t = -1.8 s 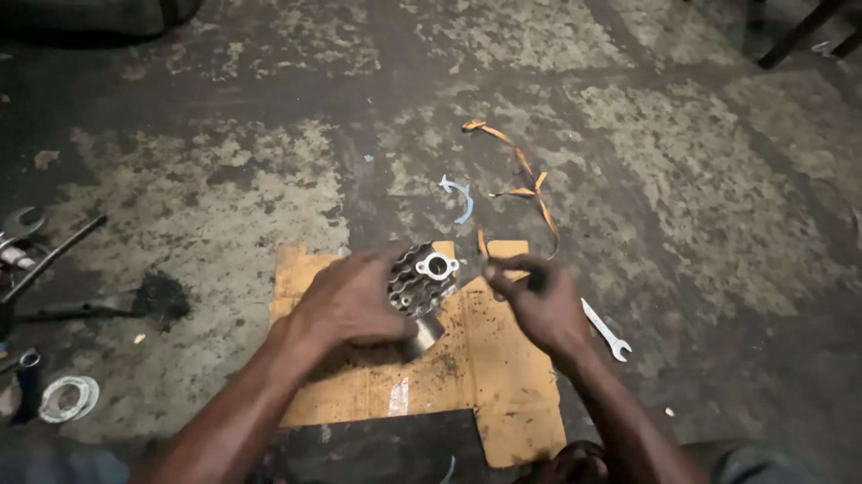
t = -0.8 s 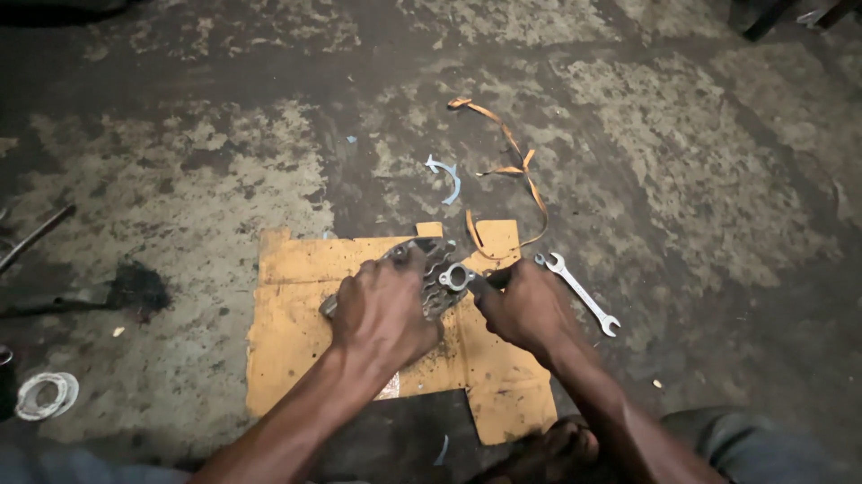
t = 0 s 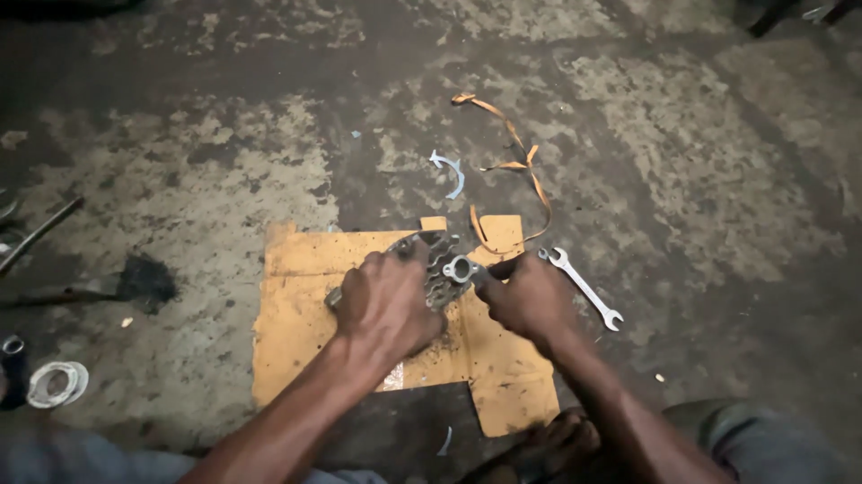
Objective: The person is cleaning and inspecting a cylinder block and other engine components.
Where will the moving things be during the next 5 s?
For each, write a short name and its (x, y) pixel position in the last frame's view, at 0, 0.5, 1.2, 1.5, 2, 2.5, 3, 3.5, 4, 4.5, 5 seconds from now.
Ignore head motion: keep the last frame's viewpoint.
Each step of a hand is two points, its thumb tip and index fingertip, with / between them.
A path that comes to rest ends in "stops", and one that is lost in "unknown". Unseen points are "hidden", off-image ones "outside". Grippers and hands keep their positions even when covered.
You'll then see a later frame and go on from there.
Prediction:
finned metal engine cylinder block: (415, 280) (413, 280) (415, 284) (414, 284) (413, 287) (414, 285) (414, 283) (416, 281) (378, 306) (371, 290) (371, 292)
flat metal scraper blade: (493, 273) (497, 270) (484, 281) (484, 275) (483, 288) (487, 277) (483, 282) (473, 283) (491, 278) (448, 260) (429, 248)
left hand: (419, 314)/(412, 252) (409, 311)/(410, 251) (417, 323)/(414, 256) (411, 319)/(412, 259) (413, 323)/(417, 259) (421, 323)/(418, 259) (408, 319)/(416, 252) (414, 311)/(409, 247) (383, 322)/(371, 249) (394, 261)/(356, 225) (397, 269)/(359, 226)
right hand: (480, 276)/(494, 282) (492, 285)/(498, 287) (474, 280)/(494, 282) (478, 279)/(493, 279) (474, 295)/(488, 292) (480, 284)/(495, 278) (475, 286)/(489, 288) (467, 290)/(485, 297) (492, 281)/(499, 275) (443, 266)/(445, 233) (437, 260)/(431, 249)

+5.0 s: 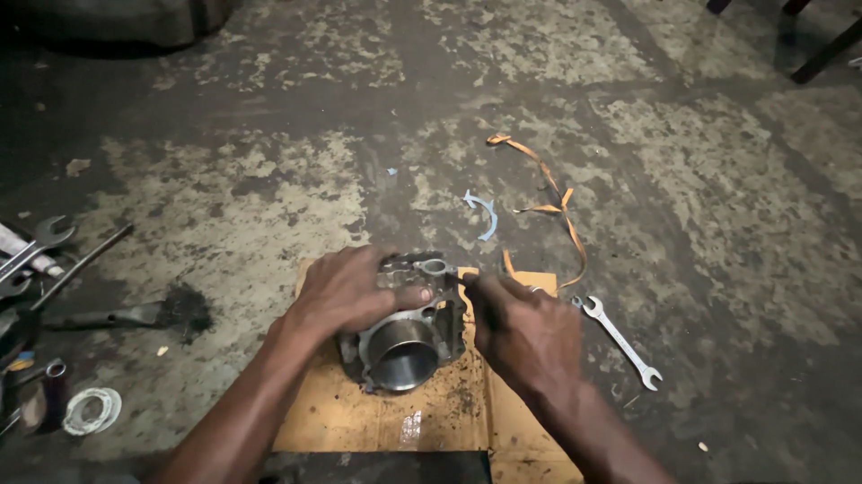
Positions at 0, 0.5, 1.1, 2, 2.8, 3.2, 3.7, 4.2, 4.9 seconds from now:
flat metal scraper blade: (466, 282) (468, 275) (467, 286) (466, 286) (486, 284) (470, 286) (467, 283) (465, 286) (491, 290)
right hand: (475, 295)/(468, 283) (487, 296)/(468, 277) (490, 313)/(469, 288) (485, 331)/(461, 289) (481, 286)/(479, 280) (469, 286)/(485, 292) (473, 290)/(488, 294) (474, 291)/(493, 298) (516, 281)/(482, 254)

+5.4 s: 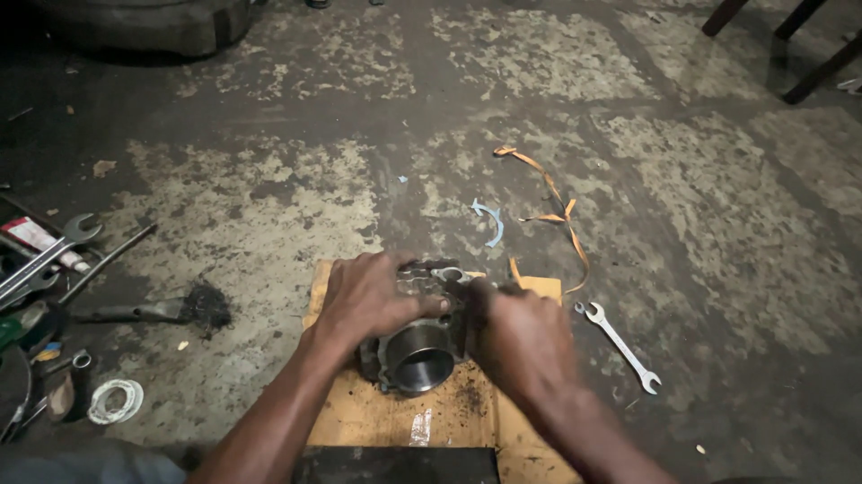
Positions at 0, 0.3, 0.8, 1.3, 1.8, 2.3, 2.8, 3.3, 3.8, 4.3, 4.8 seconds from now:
flat metal scraper blade: (461, 286) (460, 286) (492, 289) (459, 300) (488, 288) (460, 298) (454, 297) (489, 269) (466, 303) (443, 312) (459, 289)
left hand: (443, 313)/(414, 258) (434, 317)/(419, 266) (431, 325)/(416, 266) (434, 329)/(425, 277) (432, 334)/(417, 277) (435, 334)/(423, 276) (432, 334)/(418, 278) (439, 336)/(427, 282) (435, 337)/(417, 277) (415, 334)/(412, 273) (433, 337)/(421, 282)
right hand: (472, 317)/(475, 301) (468, 312)/(479, 294) (511, 296)/(484, 281) (511, 303)/(485, 296) (518, 278)/(494, 275) (488, 297)/(469, 281) (491, 297)/(477, 287) (496, 274)/(470, 264) (489, 302)/(485, 293) (444, 334)/(451, 312) (480, 292)/(479, 278)

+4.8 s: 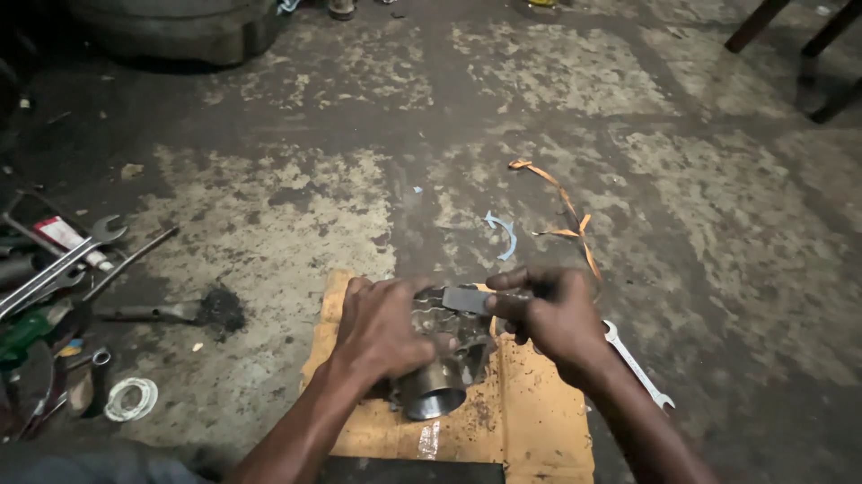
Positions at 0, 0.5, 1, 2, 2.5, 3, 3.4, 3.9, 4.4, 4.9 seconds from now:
flat metal scraper blade: (474, 302) (467, 311) (494, 277) (441, 296) (457, 289) (466, 299) (473, 307) (491, 294) (506, 293) (525, 292)
left hand: (446, 350)/(435, 293) (435, 343)/(430, 288) (447, 356)/(431, 289) (435, 353)/(435, 284) (451, 355)/(438, 305) (434, 324)/(436, 286) (439, 342)/(441, 290) (455, 356)/(446, 295) (452, 351)/(432, 287) (447, 351)/(433, 295)
right hand: (495, 306)/(494, 291) (481, 336)/(474, 314) (509, 287)/(508, 272) (477, 307)/(463, 300) (485, 291)/(470, 289) (430, 349)/(440, 330) (459, 329)/(465, 300) (518, 294)/(519, 268) (512, 291)/(505, 286) (524, 280)/(515, 274)

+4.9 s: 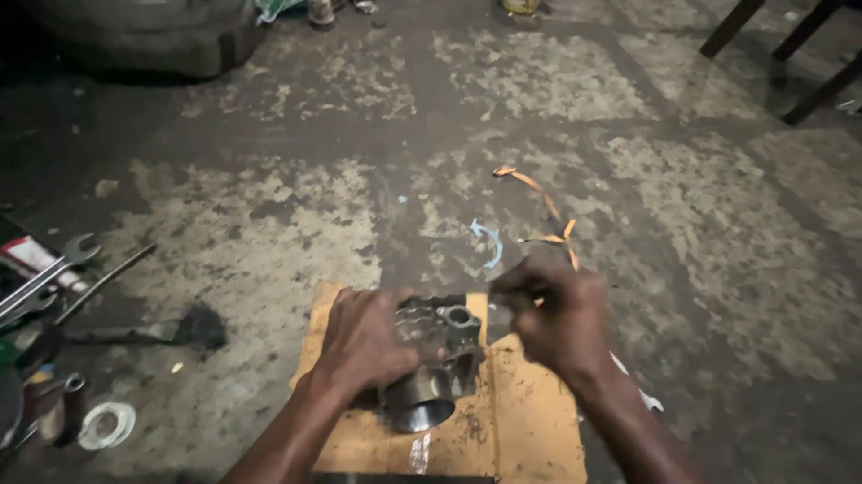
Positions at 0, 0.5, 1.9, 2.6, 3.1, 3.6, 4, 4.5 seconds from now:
flat metal scraper blade: (506, 301) (462, 301) (492, 302) (494, 296) (481, 301) (496, 297) (491, 287) (480, 317)
left hand: (431, 364)/(416, 307) (432, 359)/(419, 299) (422, 358)/(407, 299) (419, 356)/(400, 295) (420, 358)/(406, 295) (417, 353)/(406, 302) (421, 364)/(409, 302) (415, 356)/(408, 301)
right hand: (505, 290)/(496, 283) (481, 316)/(472, 301) (469, 308)/(468, 297) (487, 302)/(475, 288) (487, 308)/(470, 297) (493, 304)/(478, 295) (483, 304)/(479, 304) (485, 322)/(466, 304)

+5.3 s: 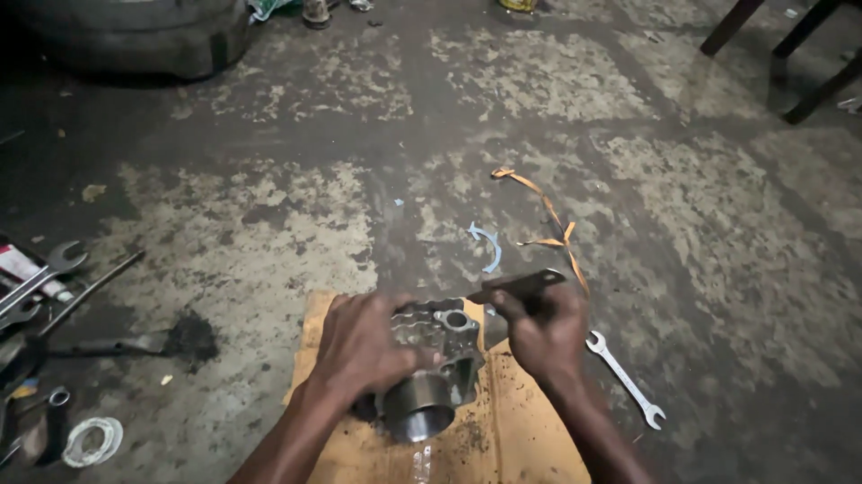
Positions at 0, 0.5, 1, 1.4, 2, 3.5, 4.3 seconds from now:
flat metal scraper blade: (515, 286) (460, 311) (495, 292) (483, 290) (463, 308) (441, 308) (456, 295)
right hand: (497, 296)/(495, 287) (475, 325)/(453, 303) (475, 302)/(477, 293) (470, 303)/(466, 293) (466, 314)/(451, 296) (454, 328)/(441, 294) (448, 309)/(443, 303)

